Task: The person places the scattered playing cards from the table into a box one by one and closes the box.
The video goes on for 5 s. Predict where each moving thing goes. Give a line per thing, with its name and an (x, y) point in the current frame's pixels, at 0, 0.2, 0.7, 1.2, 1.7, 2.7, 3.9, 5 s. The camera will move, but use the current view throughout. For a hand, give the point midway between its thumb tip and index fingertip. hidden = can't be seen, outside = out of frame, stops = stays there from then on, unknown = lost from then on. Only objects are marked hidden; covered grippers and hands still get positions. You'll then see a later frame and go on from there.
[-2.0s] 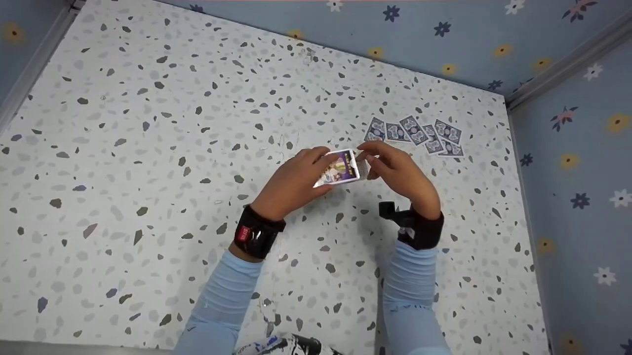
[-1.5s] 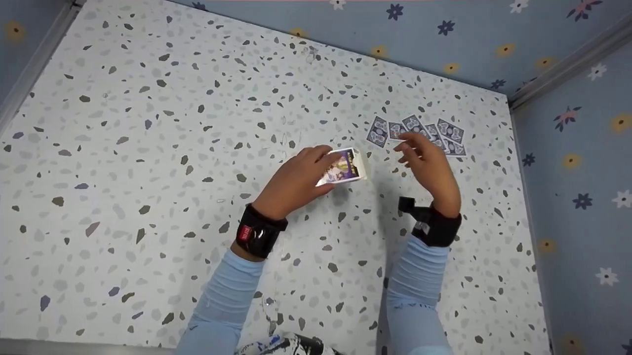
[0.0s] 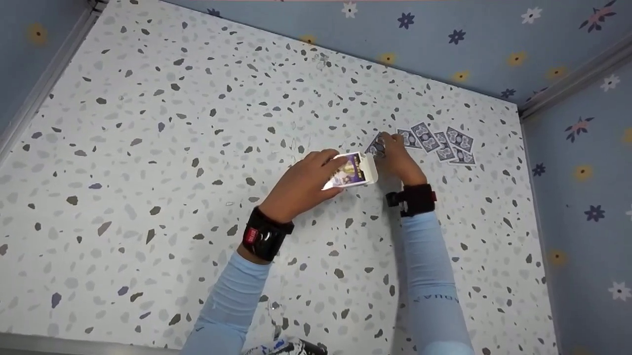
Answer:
blue-backed playing card: (377, 147) (377, 146) (383, 151) (387, 160) (388, 165) (391, 156) (367, 163) hidden
right hand: (370, 142) (370, 142) (373, 147) (383, 155) (393, 155) (401, 143) (372, 146) (389, 140)

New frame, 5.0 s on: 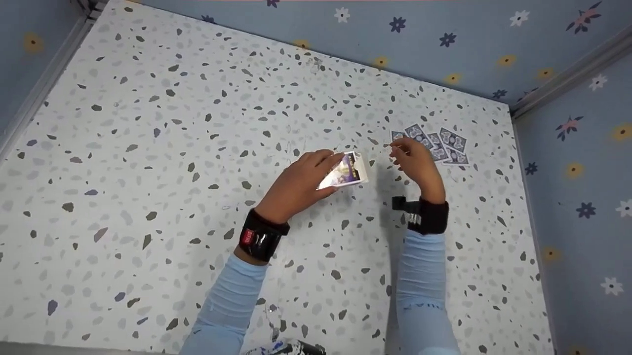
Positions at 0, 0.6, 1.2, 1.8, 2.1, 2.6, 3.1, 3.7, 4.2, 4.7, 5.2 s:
blue-backed playing card: (418, 136) (418, 136) (417, 140) (418, 145) (415, 149) (403, 156) (399, 156) (388, 164) (387, 166) (382, 170) (375, 166)
right hand: (383, 142) (413, 134) (415, 139) (421, 143) (418, 144) (404, 147) (402, 142) (389, 147) (386, 149) (379, 152) (383, 148)

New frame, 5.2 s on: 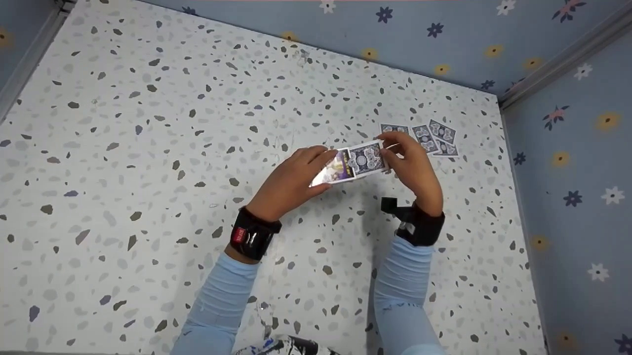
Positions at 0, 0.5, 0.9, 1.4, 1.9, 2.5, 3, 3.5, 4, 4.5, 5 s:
blue-backed playing card: (394, 130) (394, 130) (394, 130) (394, 130) (394, 130) (390, 131) (390, 144) (392, 152) (389, 152) (392, 143) (380, 139)
right hand: (372, 141) (353, 145) (349, 144) (368, 135) (384, 124) (382, 126) (381, 135) (384, 134) (388, 128) (399, 124) (394, 125)

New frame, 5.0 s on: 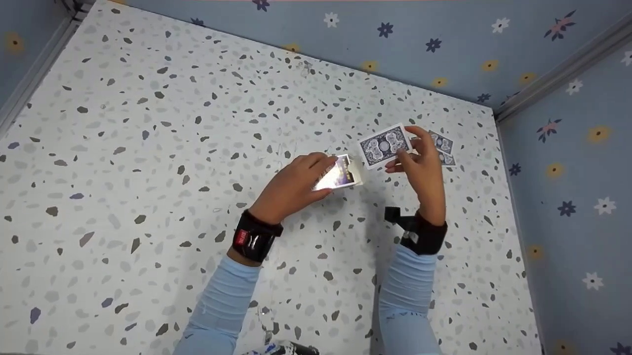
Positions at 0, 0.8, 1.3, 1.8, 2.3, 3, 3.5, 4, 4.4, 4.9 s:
blue-backed playing card: (384, 146) (373, 157) (361, 162) (356, 166) hidden hidden hidden hidden hidden hidden
right hand: (395, 134) (381, 143) (365, 149) (356, 151) (354, 150) (345, 156) (346, 153) (369, 145) (400, 143) (422, 147)

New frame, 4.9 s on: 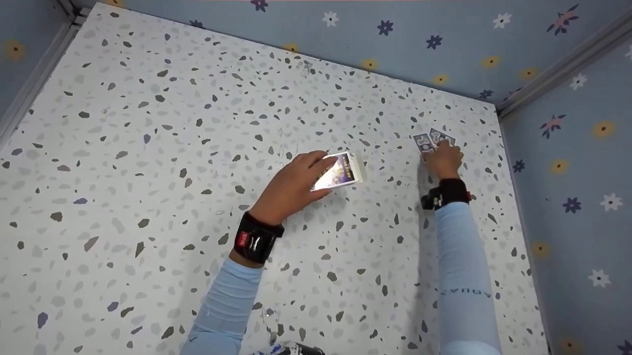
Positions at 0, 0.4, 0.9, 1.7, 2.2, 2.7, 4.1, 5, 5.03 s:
blue-backed playing card: (425, 145) (424, 146) (422, 150) (399, 155) (400, 156) (391, 161) (379, 167) hidden hidden
right hand: (424, 145) (423, 148) (422, 150) (400, 146) (398, 144) (387, 148) (372, 149) (357, 153) (357, 154)

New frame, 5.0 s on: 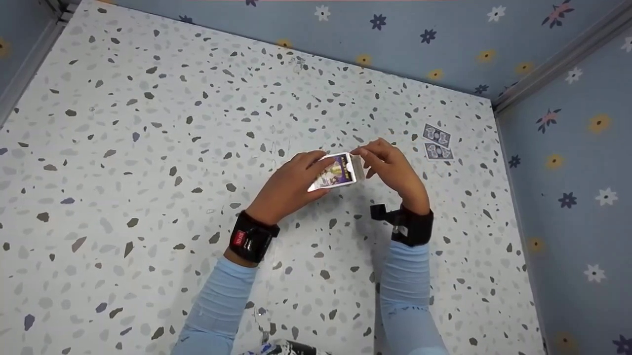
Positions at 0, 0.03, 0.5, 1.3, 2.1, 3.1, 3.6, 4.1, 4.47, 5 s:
blue-backed playing card: (436, 135) (436, 135) (436, 135) (436, 135) (433, 134) (408, 137) (386, 145) (371, 151) (376, 156) (390, 154)
blue-backed playing card: (438, 151) (438, 151) (438, 151) (438, 151) (438, 151) (436, 155) (420, 164) (407, 166) stops
right hand: (349, 150) (350, 150) (349, 154) (397, 137) (431, 128) (397, 134) (377, 141) (372, 136) (377, 139) (389, 142)

